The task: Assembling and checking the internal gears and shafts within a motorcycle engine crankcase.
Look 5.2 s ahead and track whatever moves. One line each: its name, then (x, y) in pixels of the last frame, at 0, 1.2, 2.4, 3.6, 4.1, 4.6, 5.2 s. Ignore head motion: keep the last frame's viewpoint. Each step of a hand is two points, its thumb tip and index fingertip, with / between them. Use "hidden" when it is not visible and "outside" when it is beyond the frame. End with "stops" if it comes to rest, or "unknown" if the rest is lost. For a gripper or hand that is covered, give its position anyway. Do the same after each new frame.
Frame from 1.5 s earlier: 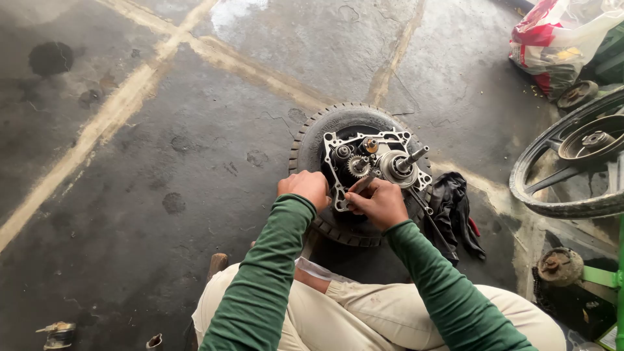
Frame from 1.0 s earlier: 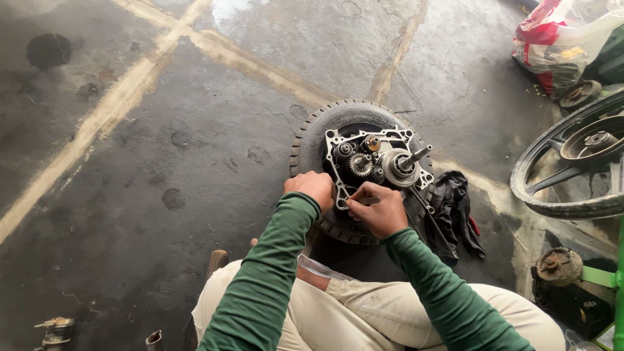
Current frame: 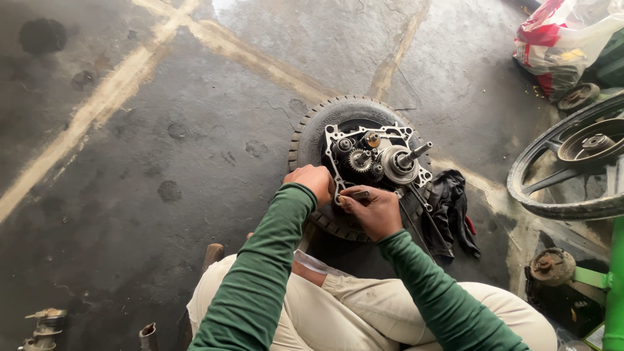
thin flat metal scraper blade: (356, 196) (358, 190) (360, 175) (338, 189) (336, 196) (332, 188) (359, 169)
left hand: (328, 195)/(330, 190) (331, 199)/(336, 194) (304, 172)/(291, 166) (310, 184)/(313, 179) (315, 177)/(313, 171) (314, 176)/(313, 171) (324, 200)/(330, 195)
right hand: (344, 199)/(342, 192) (359, 193)/(353, 187) (357, 190)/(354, 183) (336, 199)/(332, 194) (331, 201)/(327, 192) (329, 196)/(329, 196) (355, 177)/(347, 176)

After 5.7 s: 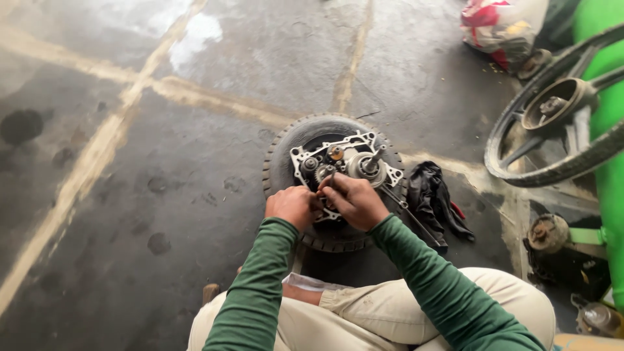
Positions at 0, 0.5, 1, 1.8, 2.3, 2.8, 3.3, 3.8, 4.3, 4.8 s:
thin flat metal scraper blade: (330, 179) (336, 181) (327, 190) (322, 201) (332, 192) (333, 193) (340, 197) (340, 205) (341, 207) (342, 211)
left hand: (319, 214)/(319, 209) (315, 212)/(311, 210) (272, 197)/(269, 193) (301, 200)/(291, 196) (304, 205)/(294, 199) (304, 208)/(299, 200) (302, 207)/(302, 200) (303, 211)/(305, 203) stops
right hand: (327, 189)/(324, 188) (333, 181)/(330, 178) (323, 201)/(315, 200) (319, 209)/(314, 206) (323, 204)/(320, 199) (325, 205)/(324, 200) (327, 204)/(326, 202) (326, 209)/(326, 207) stops

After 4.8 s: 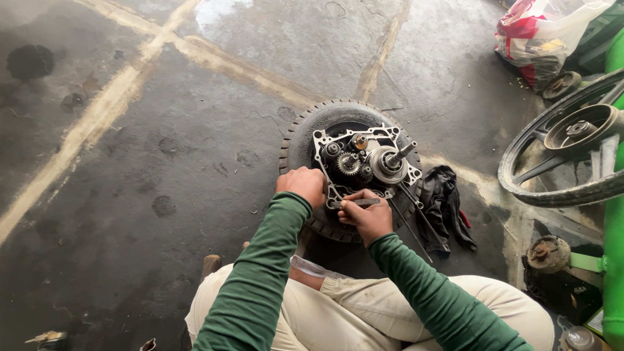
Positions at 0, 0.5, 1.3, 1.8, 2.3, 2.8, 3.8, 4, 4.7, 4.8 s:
left hand: (320, 197)/(321, 190) (320, 198)/(323, 192) (321, 199)/(324, 192) (319, 199)/(323, 191) (322, 207)/(327, 199) (330, 209)/(331, 203) (324, 195)/(321, 186) stops
right hand: (344, 202)/(345, 201) (343, 202)/(343, 201) (345, 202)/(346, 201) (345, 203)/(345, 201) (346, 206)/(346, 205) (356, 208)/(355, 205) (347, 207)/(344, 202) (355, 209)/(348, 202) (351, 198)/(347, 192) (350, 200)/(346, 194)

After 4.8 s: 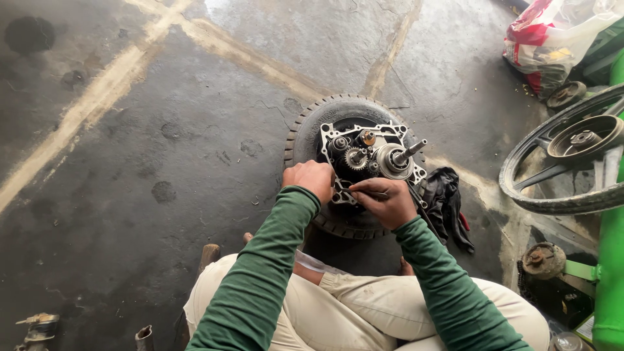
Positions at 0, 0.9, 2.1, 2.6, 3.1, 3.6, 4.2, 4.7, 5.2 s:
right hand: (356, 195)/(353, 189) (358, 194)/(354, 187) (359, 196)/(354, 189) (360, 192)/(354, 186) (360, 193)/(355, 187) (359, 194)/(353, 188) (359, 195)/(355, 188) (360, 202)/(356, 195) (371, 205)/(356, 198)

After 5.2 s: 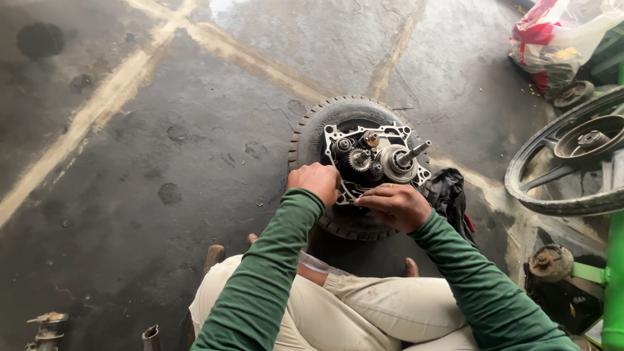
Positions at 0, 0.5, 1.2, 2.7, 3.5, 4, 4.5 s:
thin flat metal scraper blade: (371, 202) (380, 180) (390, 178) (368, 187) (361, 196) (343, 211) (347, 202)
left hand: (335, 194)/(335, 185) (332, 191)/(338, 187) (337, 189)/(339, 194) (301, 172)/(293, 168) (325, 192)/(315, 185) (322, 195)/(315, 185) (323, 197)/(319, 185)
right hand: (373, 207)/(358, 200) (370, 181)/(364, 173) (378, 178)/(377, 169) (354, 193)/(352, 185) (349, 197)/(345, 195) (347, 208)/(339, 204) (339, 201)/(335, 199)

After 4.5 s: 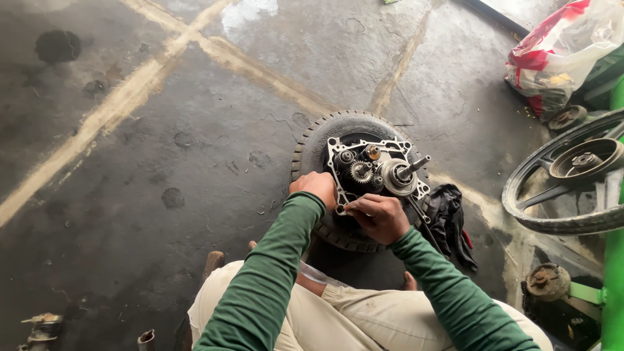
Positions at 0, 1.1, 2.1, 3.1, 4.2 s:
thin flat metal scraper blade: (359, 212) (356, 205) (355, 202) (373, 176) (374, 183)
left hand: (334, 207)/(330, 195) (334, 207)/(331, 194) (335, 205)/(328, 193) (333, 202)/(336, 194) (345, 211)/(344, 211)
right hand: (351, 211)/(347, 209) (351, 211)/(348, 205) (352, 207)/(350, 201) (362, 191)/(361, 183) (369, 197)/(368, 190)

